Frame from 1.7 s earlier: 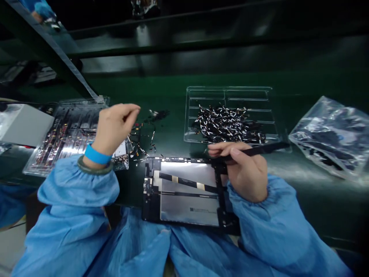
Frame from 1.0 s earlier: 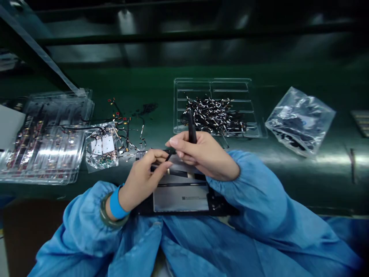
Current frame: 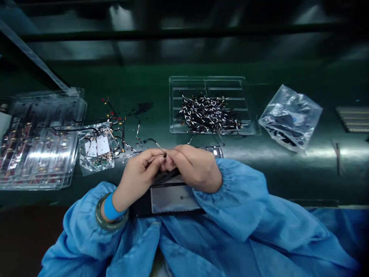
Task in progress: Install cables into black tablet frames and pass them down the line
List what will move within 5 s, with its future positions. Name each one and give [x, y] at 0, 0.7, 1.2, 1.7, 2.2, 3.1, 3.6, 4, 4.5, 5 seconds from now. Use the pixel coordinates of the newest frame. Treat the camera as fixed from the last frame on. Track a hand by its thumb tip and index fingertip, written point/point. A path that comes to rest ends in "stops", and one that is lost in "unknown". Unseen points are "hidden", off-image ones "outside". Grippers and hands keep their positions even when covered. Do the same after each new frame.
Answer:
black tweezers: [167, 176] [170, 178] [179, 173] [202, 135] [169, 180] [215, 160] [187, 173] [183, 172] [186, 174] [194, 177]
thin black flex cable: [160, 148] [162, 151] [164, 141] [171, 144] [158, 152] [192, 147] [182, 152] [181, 152] [184, 152] [187, 152]
left hand: [164, 159]/[169, 157] [163, 157]/[169, 154] [164, 151]/[163, 150] [164, 155]/[164, 150] [154, 151]/[156, 151] [62, 198]/[56, 179] unknown
right hand: [168, 158]/[167, 157] [168, 160]/[162, 150] [174, 156]/[166, 154] [171, 134]/[168, 143] [161, 161]/[158, 164] [196, 154]/[190, 150] [193, 161]/[182, 154] [191, 160]/[181, 155] [191, 160]/[187, 157] [198, 163]/[191, 158]

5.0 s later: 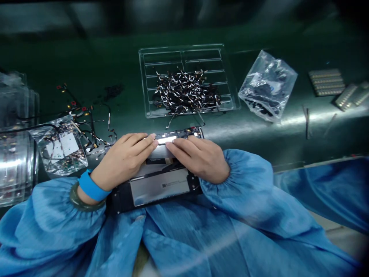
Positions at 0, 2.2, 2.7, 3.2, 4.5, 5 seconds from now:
black tablet frame with screen: [158, 172] hidden [91, 125] [163, 171] [159, 176] [159, 176]
black tweezers: [173, 165] [223, 170] [222, 170] hidden [168, 118] [117, 98]
thin black flex cable: [163, 139] hidden hidden [155, 142] [159, 151] [159, 151]
right hand: [175, 150]/[168, 145] [203, 169]/[192, 152] [201, 169]/[190, 152] unknown

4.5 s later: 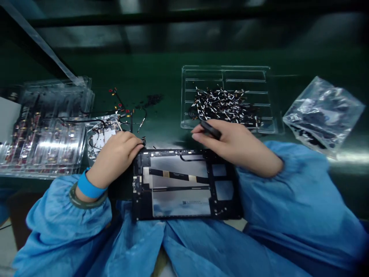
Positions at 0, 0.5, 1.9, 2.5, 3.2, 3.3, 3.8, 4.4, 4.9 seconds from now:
black tweezers: [210, 129] [157, 104] [160, 113] [150, 133] [153, 133] [152, 134] [155, 126] [169, 111] [160, 122]
black cable with red and gold connectors: hidden [126, 112] [126, 112] [126, 112] [136, 120] [135, 121] [114, 116] [118, 115] [103, 111]
left hand: [142, 146]/[141, 144] [150, 135]/[150, 124] [137, 135]/[138, 128] [129, 131]/[134, 123] [137, 132]/[134, 134] [136, 130]/[134, 134] [112, 117]/[108, 113] [127, 114]/[124, 117] [140, 117]/[138, 122]
right hand: [193, 137]/[193, 137] [157, 113]/[158, 110] [160, 119]/[160, 117] [154, 126]/[142, 124] [158, 130]/[145, 127] [157, 131]/[144, 128] [155, 125]/[147, 123] [165, 114]/[158, 113] [162, 122]/[160, 121]

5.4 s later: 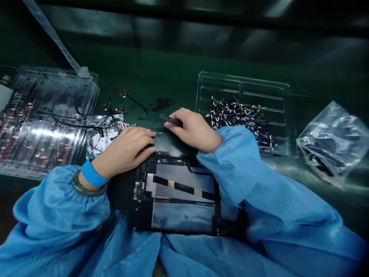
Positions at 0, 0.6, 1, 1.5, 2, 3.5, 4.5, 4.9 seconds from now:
black tweezers: [172, 121] [157, 132] [165, 133] [161, 147] [162, 145] [163, 116] [171, 120] [177, 116]
left hand: [154, 149]/[153, 145] [156, 161]/[154, 148] [157, 162]/[154, 149] [156, 161]/[153, 148] [155, 160]/[153, 149] [149, 143]/[151, 139] [159, 147]/[159, 141] [158, 147]/[161, 144]
right hand: [167, 125]/[167, 124] [158, 134]/[156, 131] [163, 133]/[160, 129] [165, 139]/[153, 132] [167, 140]/[153, 132] [165, 120]/[167, 119] [170, 124]/[168, 122] [172, 123]/[171, 118]

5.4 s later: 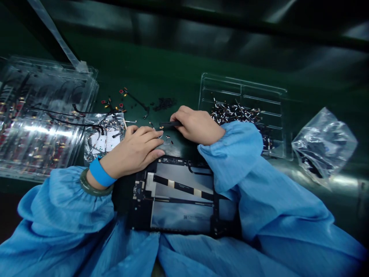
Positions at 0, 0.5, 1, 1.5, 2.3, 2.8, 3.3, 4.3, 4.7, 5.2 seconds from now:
black tablet frame with screen: [185, 195] [185, 195] [185, 195] [185, 195] [185, 195] [185, 195] [185, 195] [191, 202] [289, 78] [234, 66]
black tweezers: [171, 125] [177, 115] [180, 113] [174, 117] [173, 121] [166, 133] [171, 139] [256, 209] [228, 198] [198, 186]
left hand: [163, 151]/[164, 144] [165, 154]/[165, 146] [165, 154]/[165, 147] [165, 153]/[165, 146] [164, 153]/[165, 146] [164, 154]/[164, 146] [164, 154]/[163, 146] [144, 187]/[136, 176] [148, 161]/[145, 139] [149, 151]/[153, 146]
right hand: [175, 125]/[170, 123] [175, 119]/[173, 117] [175, 119]/[170, 115] [172, 122]/[170, 119] [172, 125]/[169, 123] [166, 128]/[164, 128] [172, 134]/[161, 127] [230, 208]/[225, 192] [339, 79]/[305, 109] unknown

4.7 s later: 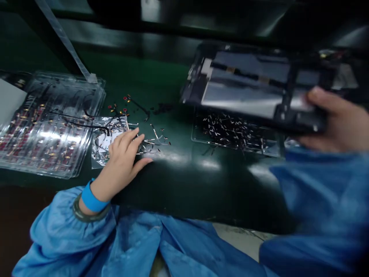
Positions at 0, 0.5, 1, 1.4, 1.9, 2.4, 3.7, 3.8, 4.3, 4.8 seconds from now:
black tablet frame with screen: [257, 86] [212, 78] stops
black tweezers: [223, 193] [194, 182] [169, 172] [178, 173] [187, 190] [186, 192] [175, 247] [177, 246] [261, 130] [208, 139]
bunch of black and silver flex cables: [155, 141] [159, 140] [157, 145] [163, 153] [172, 161] [173, 169] [175, 226] [176, 224] [246, 132] hidden
left hand: [148, 158]/[145, 139] [149, 150]/[153, 146] [151, 155]/[154, 144] [147, 153]/[151, 146] [147, 154]/[150, 145] [171, 194]/[174, 171] [166, 214]/[183, 202] [167, 211]/[183, 199] [248, 136]/[229, 120] [164, 160]/[162, 144]

